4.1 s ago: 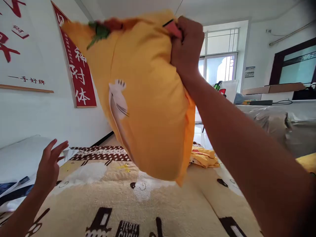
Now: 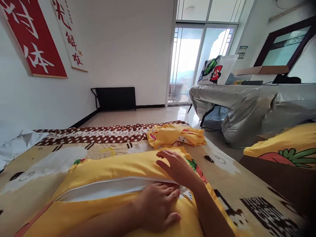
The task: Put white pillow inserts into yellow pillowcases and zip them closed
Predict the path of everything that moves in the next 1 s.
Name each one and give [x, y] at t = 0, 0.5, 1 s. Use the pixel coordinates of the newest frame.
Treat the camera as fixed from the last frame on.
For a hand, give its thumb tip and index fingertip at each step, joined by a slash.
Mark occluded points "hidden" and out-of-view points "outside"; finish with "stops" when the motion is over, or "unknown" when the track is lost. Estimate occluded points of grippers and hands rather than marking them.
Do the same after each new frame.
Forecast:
pillow in yellow carrot-print pillowcase: [126, 197] [124, 196] [114, 200]
right hand: [158, 158]/[157, 154] [164, 175]/[155, 168] [178, 161]/[174, 155]

